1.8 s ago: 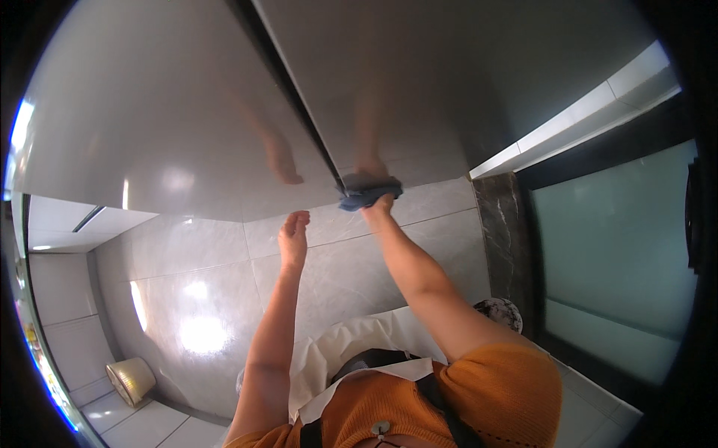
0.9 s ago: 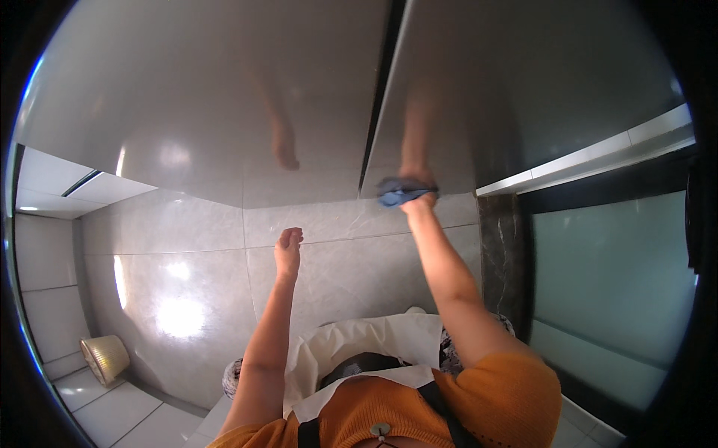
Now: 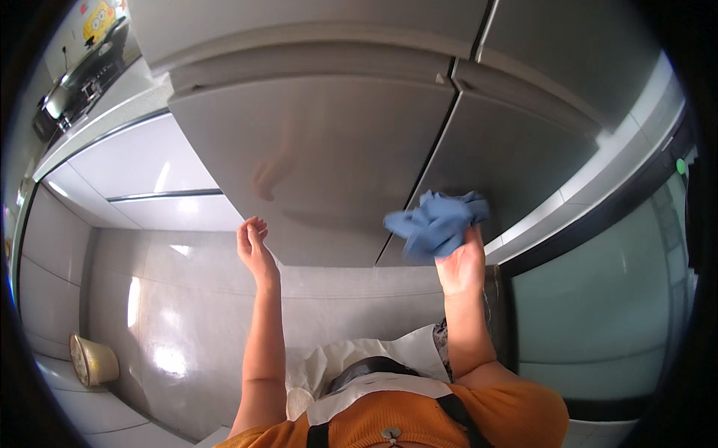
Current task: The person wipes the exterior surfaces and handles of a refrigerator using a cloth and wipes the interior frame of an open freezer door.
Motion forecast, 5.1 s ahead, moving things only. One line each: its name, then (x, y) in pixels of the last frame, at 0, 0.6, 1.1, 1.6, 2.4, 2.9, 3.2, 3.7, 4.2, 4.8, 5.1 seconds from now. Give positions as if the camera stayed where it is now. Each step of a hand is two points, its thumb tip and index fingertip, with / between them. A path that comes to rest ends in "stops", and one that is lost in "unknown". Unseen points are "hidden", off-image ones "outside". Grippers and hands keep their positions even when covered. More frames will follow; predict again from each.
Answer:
blue cleaning cloth: (438, 222) (434, 129) (379, 208) (286, 161) (277, 171) (295, 240) (313, 255) (325, 256) (363, 255) (299, 234) (375, 259)
left hand: (249, 225)/(256, 219) (244, 189)/(254, 189) (242, 184)/(250, 190) (217, 191)/(223, 182) (262, 242)/(266, 236) (262, 273)/(264, 266) (276, 293)/(277, 287) (286, 299)/(288, 294) (282, 287)/(284, 284) (278, 273)/(278, 267) (282, 272)/(281, 267)
right hand: (460, 220)/(463, 198) (405, 159)/(401, 136) (382, 225)/(364, 220) (289, 189)/(265, 178) (265, 189)/(243, 179) (286, 251)/(272, 243) (312, 263)/(301, 260) (329, 260)/(321, 259) (360, 259)/(361, 257) (296, 246)/(282, 240) (369, 264)/(366, 258)

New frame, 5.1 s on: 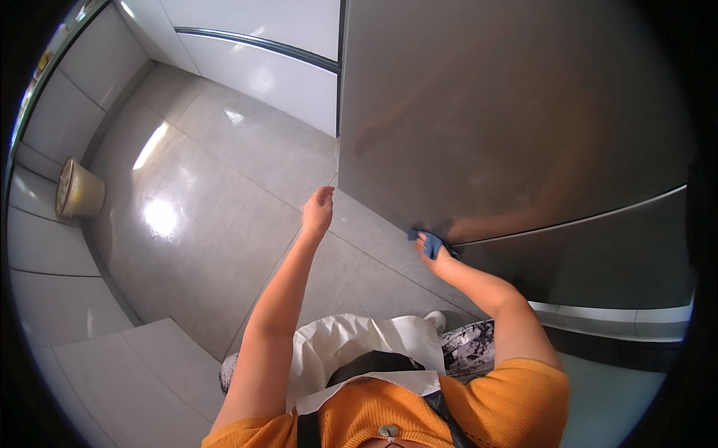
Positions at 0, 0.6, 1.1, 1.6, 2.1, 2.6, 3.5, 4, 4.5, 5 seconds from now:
blue cleaning cloth: (431, 243) (386, 202) (505, 253) (563, 158) (452, 206) (577, 117) (623, 80) (617, 103) (620, 110) (618, 112)
gray metal freezer door: (471, 134) (471, 134) (471, 134) (471, 134) (471, 134) (471, 134) (437, 61) (264, 48) (235, 55) (234, 61)
left hand: (327, 196)/(330, 189) (329, 198)/(332, 192) (344, 164)/(351, 165) (348, 128)/(355, 132) (360, 132)/(366, 136) (463, 77)/(473, 69) (597, 80)/(583, 42) (64, 79)/(93, 49) (81, 55)/(89, 37) (82, 49)/(96, 30)
right hand: (422, 244)/(423, 236) (380, 217)/(374, 201) (490, 264)/(481, 255) (557, 169)/(560, 140) (429, 209)/(423, 203) (577, 138)/(580, 119) (628, 88)/(633, 84) (632, 90)/(637, 86) (642, 104)/(645, 95) (641, 102)/(643, 94)

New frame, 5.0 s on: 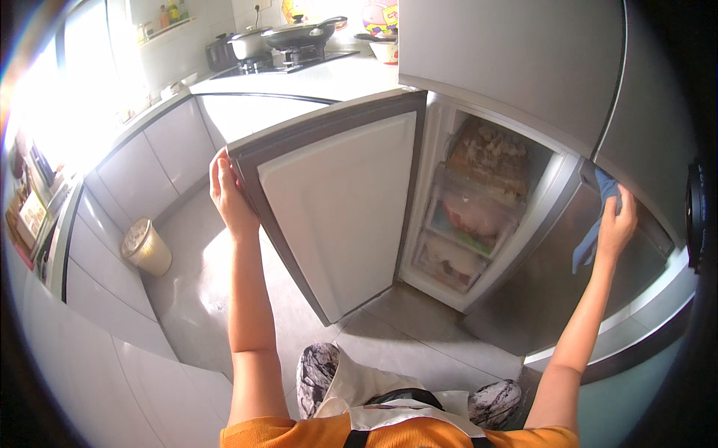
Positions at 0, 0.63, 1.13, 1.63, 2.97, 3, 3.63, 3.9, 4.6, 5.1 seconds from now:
blue cleaning cloth: (598, 211) (247, 170) (400, 104) (325, 161) (308, 218) (315, 220) (433, 305) (510, 297) (591, 232) (583, 230)
gray metal freezer door: (337, 213) (366, 214) (343, 216) (336, 212) (336, 197) (338, 196) (335, 193) (352, 200) (483, 194) (471, 193)
left hand: (219, 161)/(229, 149) (233, 189)/(243, 171) (225, 182)/(252, 182) (214, 146)/(245, 142) (196, 128)/(244, 117) (197, 128)/(244, 118) (197, 144)/(227, 123) (218, 201)/(240, 159) (545, 196)/(567, 189) (542, 198)/(560, 195)
right hand: (615, 192)/(618, 182) (244, 190)/(239, 162) (401, 93)/(400, 81) (322, 172)/(305, 145) (270, 230)/(269, 227) (277, 235)/(275, 231) (425, 286)/(421, 270) (512, 288)/(516, 270) (594, 218)/(606, 192) (587, 212)/(600, 189)

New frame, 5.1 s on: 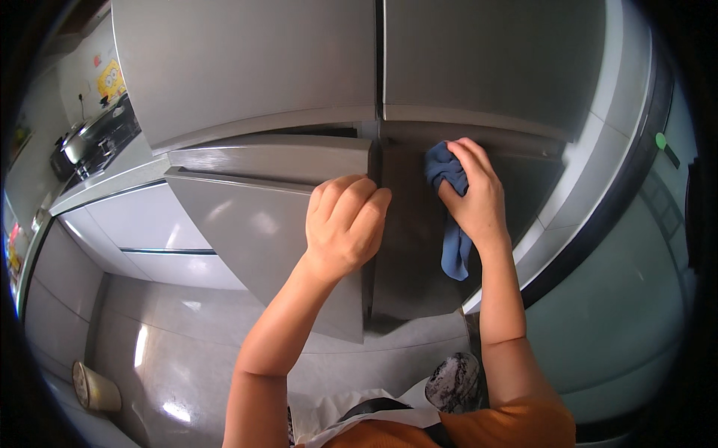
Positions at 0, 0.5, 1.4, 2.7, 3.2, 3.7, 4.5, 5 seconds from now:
blue cleaning cloth: (451, 202) (445, 197) (445, 191) (475, 226) (437, 248) (442, 286) (438, 197) (62, 266)
left hand: (368, 203)/(387, 190) (377, 165)/(390, 154) (384, 176)/(391, 161) (431, 205)/(434, 175) (291, 366)/(287, 340) (138, 406)/(142, 401) (124, 357)/(136, 346) (65, 391)/(70, 384)
right hand: (447, 179)/(454, 145) (440, 182)/(450, 146) (447, 181)/(449, 144) (473, 210)/(482, 176) (436, 229)/(443, 182) (463, 216)/(459, 212) (429, 161)/(403, 145) (70, 203)/(71, 214)

